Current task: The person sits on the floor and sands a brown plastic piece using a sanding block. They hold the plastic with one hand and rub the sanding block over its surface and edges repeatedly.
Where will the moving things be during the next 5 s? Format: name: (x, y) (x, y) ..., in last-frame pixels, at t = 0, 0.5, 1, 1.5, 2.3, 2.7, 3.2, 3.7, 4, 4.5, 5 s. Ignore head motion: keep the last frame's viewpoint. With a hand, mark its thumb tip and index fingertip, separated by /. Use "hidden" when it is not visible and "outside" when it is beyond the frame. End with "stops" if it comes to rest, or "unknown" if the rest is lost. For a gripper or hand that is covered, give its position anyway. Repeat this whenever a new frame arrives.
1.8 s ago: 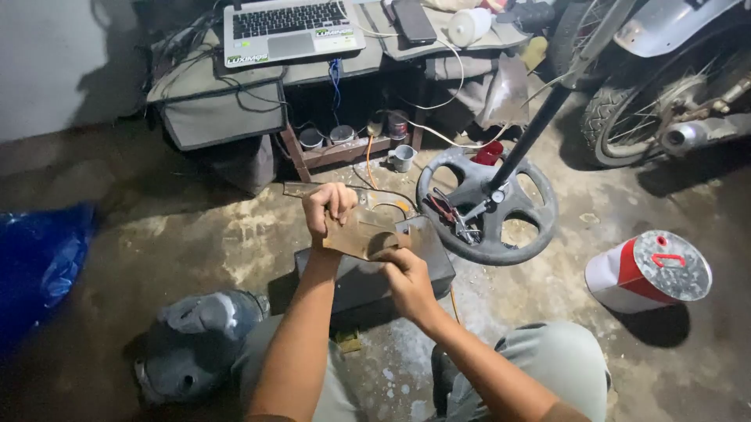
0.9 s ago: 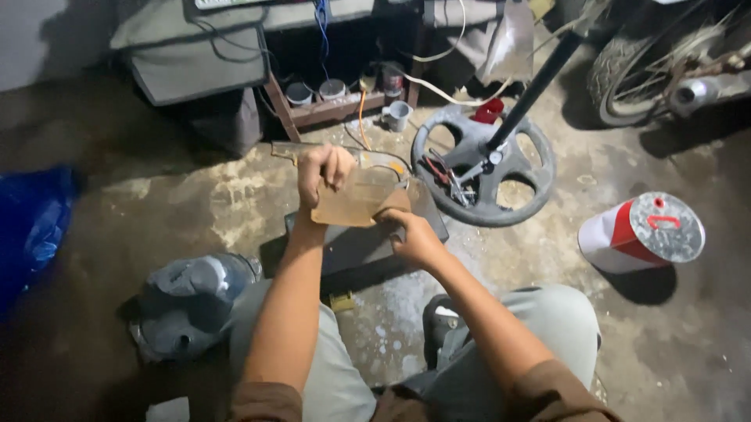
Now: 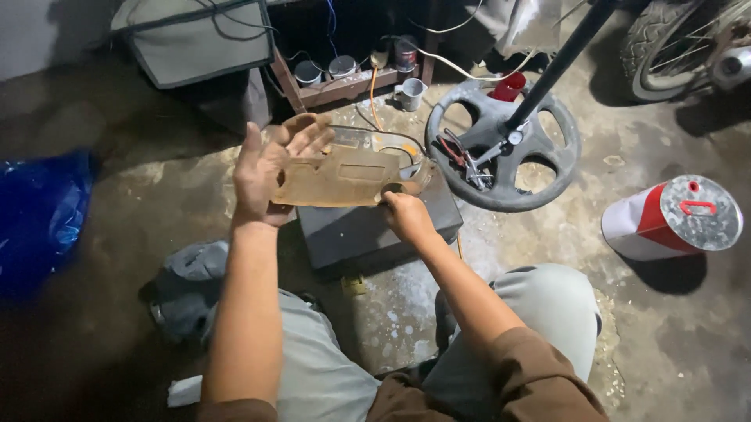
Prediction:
brown plastic cover piece: (346, 176) (346, 194) (355, 171) (354, 159) (340, 157) (347, 158) (345, 154) (340, 160) (343, 159) (337, 158) (333, 162)
curled brown sandpaper: (398, 189) (388, 196) (396, 188) (397, 180) (367, 179) (387, 199) (401, 166) (380, 179) (388, 179) (371, 183) (388, 190)
left hand: (246, 124)/(312, 114) (263, 182)/(293, 197) (284, 194)/(323, 173) (314, 121)/(326, 156) (279, 114)/(303, 148) (290, 119)/(307, 153) (284, 112)/(309, 150) (264, 116)/(292, 153) (273, 118)/(299, 154) (263, 117)/(292, 151) (259, 123)/(290, 155)
right hand: (386, 211)/(383, 203) (369, 212)/(372, 206) (381, 203)/(385, 200) (390, 200)/(380, 190) (358, 202)/(345, 193) (357, 216)/(363, 203) (380, 195)/(385, 181) (374, 210)/(375, 194) (371, 216)/(371, 193) (355, 224)/(353, 190) (376, 218)/(372, 203)

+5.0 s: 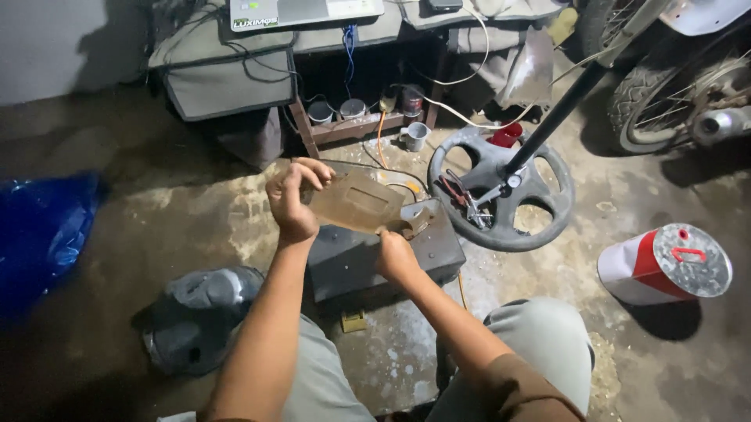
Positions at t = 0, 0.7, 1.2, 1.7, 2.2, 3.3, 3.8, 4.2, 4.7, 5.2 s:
brown plastic cover piece: (358, 202) (356, 203) (354, 201) (354, 203) (352, 205) (370, 213) (372, 211) (367, 208) (353, 197) (350, 200)
left hand: (294, 163)/(318, 194) (299, 167)/(314, 195) (293, 162)/(313, 191) (296, 166)/(314, 194) (296, 170)/(311, 198) (311, 197)/(342, 215) (303, 198)/(340, 216) (282, 174)/(322, 197) (242, 161)/(282, 161) (244, 164)/(276, 181)
right hand: (385, 255)/(381, 241) (378, 267)/(378, 244) (378, 265)/(373, 233) (363, 268)/(366, 228) (376, 269)/(378, 233) (372, 270)/(365, 236) (380, 266)/(376, 236) (382, 265)/(382, 233) (389, 257)/(384, 233) (385, 257)/(371, 233)

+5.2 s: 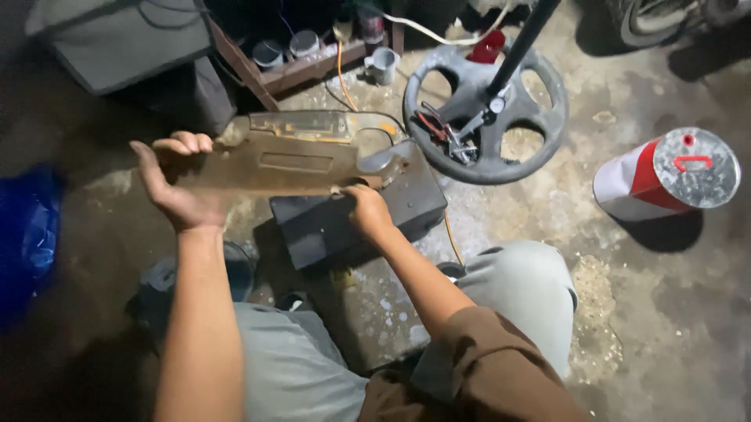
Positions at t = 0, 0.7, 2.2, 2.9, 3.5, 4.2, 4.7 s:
brown plastic cover piece: (285, 166) (284, 166) (273, 180) (300, 187) (304, 191) (306, 192) (314, 192)
curled brown sandpaper: (363, 184) (379, 186) (308, 166) (346, 172) (359, 174) (351, 171) (364, 174)
left hand: (133, 147)/(184, 160) (141, 133)/(176, 152) (195, 148)/(204, 168) (223, 163)/(238, 189) (244, 167)/(261, 193) (259, 171)/(271, 198) (259, 176)/(266, 203)
right hand: (359, 213)/(340, 190) (374, 209)/(370, 192) (305, 192)/(289, 168) (341, 202)/(327, 169) (357, 195)/(345, 187) (345, 198)/(338, 193) (359, 193)/(348, 186)

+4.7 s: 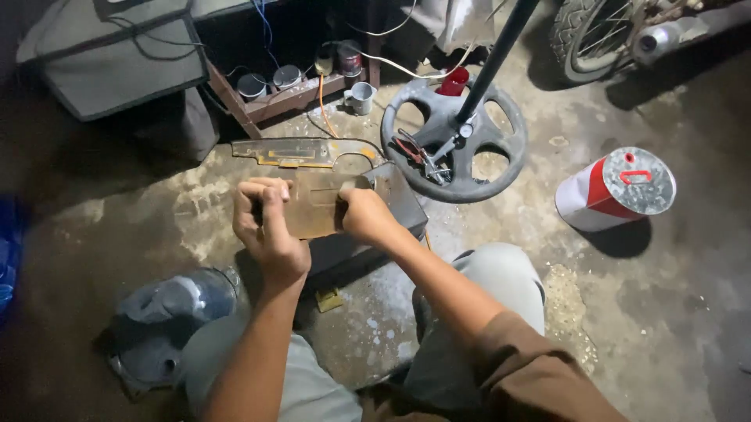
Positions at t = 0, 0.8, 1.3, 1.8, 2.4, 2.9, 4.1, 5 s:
brown plastic cover piece: (319, 202) (316, 203) (309, 203) (301, 201) (306, 200) (306, 202) (308, 199) (296, 198)
curled brown sandpaper: (353, 192) (352, 192) (330, 190) (330, 190) (337, 193) (343, 198) (336, 187) (321, 171)
left hand: (269, 187)/(275, 213) (259, 187)/(264, 209) (271, 182)/(280, 205) (268, 176)/(276, 204) (267, 174)/(276, 199) (259, 177)/(270, 205) (251, 176)/(264, 199) (255, 174)/(265, 200)
right hand: (350, 210)/(338, 204) (351, 211)/(336, 198) (328, 212)/(306, 201) (331, 213)/(313, 205) (337, 214)/(321, 211) (346, 224)/(333, 218) (335, 207)/(321, 199) (319, 189)/(301, 173)

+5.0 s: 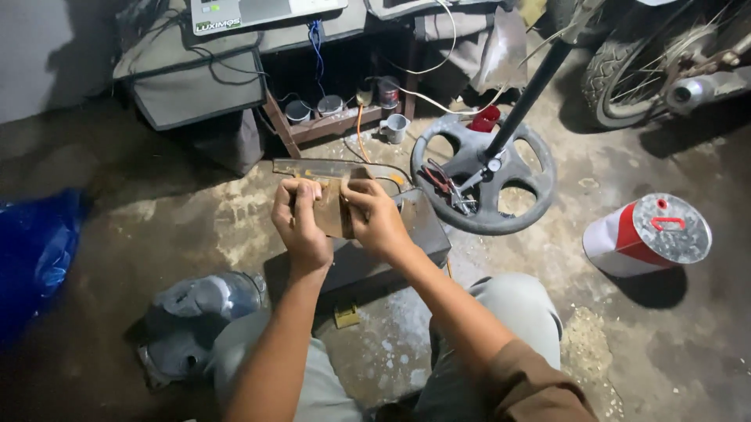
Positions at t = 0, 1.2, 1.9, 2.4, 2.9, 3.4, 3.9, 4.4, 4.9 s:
brown plastic cover piece: (336, 207) (344, 210) (351, 210) stops
right hand: (353, 204)/(339, 188) (333, 215)/(317, 194) (341, 196)/(329, 178) (341, 199)/(329, 179) (338, 204)/(327, 183) (340, 204)/(327, 181) (348, 211)/(338, 196) (328, 213)/(315, 199) (336, 207)/(323, 200)

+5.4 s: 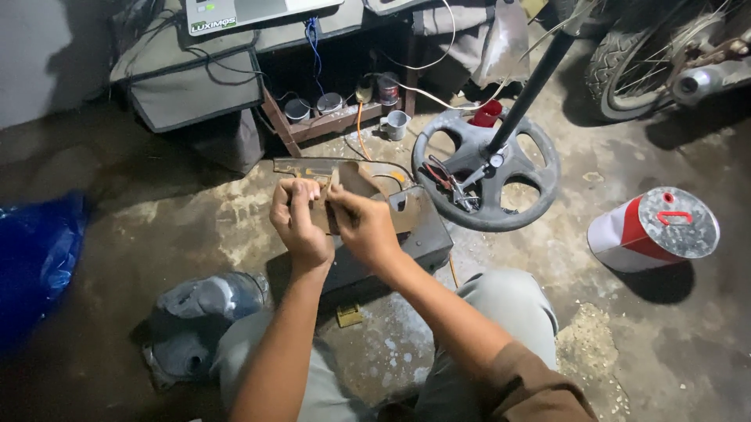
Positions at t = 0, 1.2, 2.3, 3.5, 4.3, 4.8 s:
right hand: (335, 204)/(325, 196) (337, 200)/(328, 192) (329, 215)/(327, 180) (340, 219)/(336, 186) (337, 208)/(337, 178) (332, 218)/(329, 185)

